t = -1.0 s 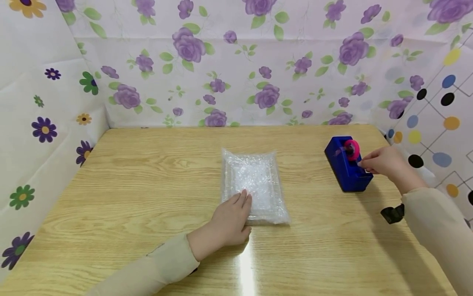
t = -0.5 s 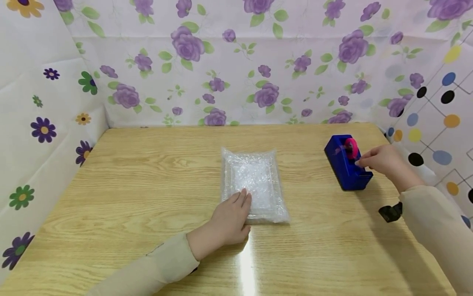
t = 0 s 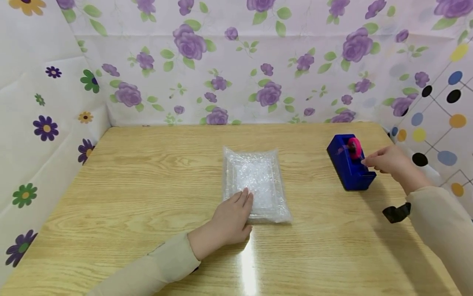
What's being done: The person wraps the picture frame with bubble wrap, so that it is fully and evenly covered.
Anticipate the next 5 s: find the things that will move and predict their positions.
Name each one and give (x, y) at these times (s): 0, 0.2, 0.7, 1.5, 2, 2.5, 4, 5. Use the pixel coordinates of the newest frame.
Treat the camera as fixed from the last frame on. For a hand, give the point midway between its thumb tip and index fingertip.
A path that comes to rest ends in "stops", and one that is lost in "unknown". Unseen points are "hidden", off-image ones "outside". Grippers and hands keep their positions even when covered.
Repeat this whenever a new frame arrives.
strip of clear tape: (364, 160) (365, 160) (366, 163) (368, 158) (369, 165) (376, 175) (373, 189) (368, 190)
right hand: (357, 162) (357, 165) (356, 165) (363, 160) (364, 168) (372, 181) (360, 178) (357, 178)

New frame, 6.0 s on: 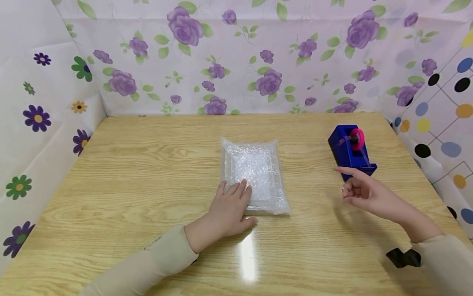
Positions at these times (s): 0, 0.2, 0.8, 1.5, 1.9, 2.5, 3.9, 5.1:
strip of clear tape: (341, 184) (332, 180) (314, 174) (283, 167) (256, 164) (236, 170) (230, 173) (237, 170)
right hand: (334, 181) (326, 176) (306, 164) (277, 167) (252, 164) (230, 168) (224, 174) (234, 170)

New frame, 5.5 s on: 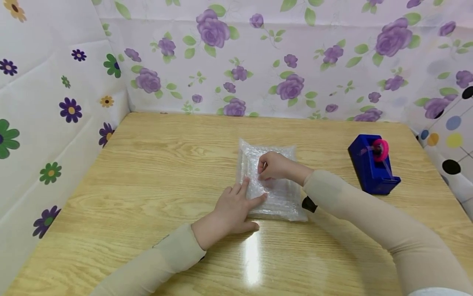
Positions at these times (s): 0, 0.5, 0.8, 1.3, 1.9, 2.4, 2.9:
left hand: (260, 210) (263, 210) (261, 201) (254, 194) stops
right hand: (258, 177) (262, 178) (265, 179) stops

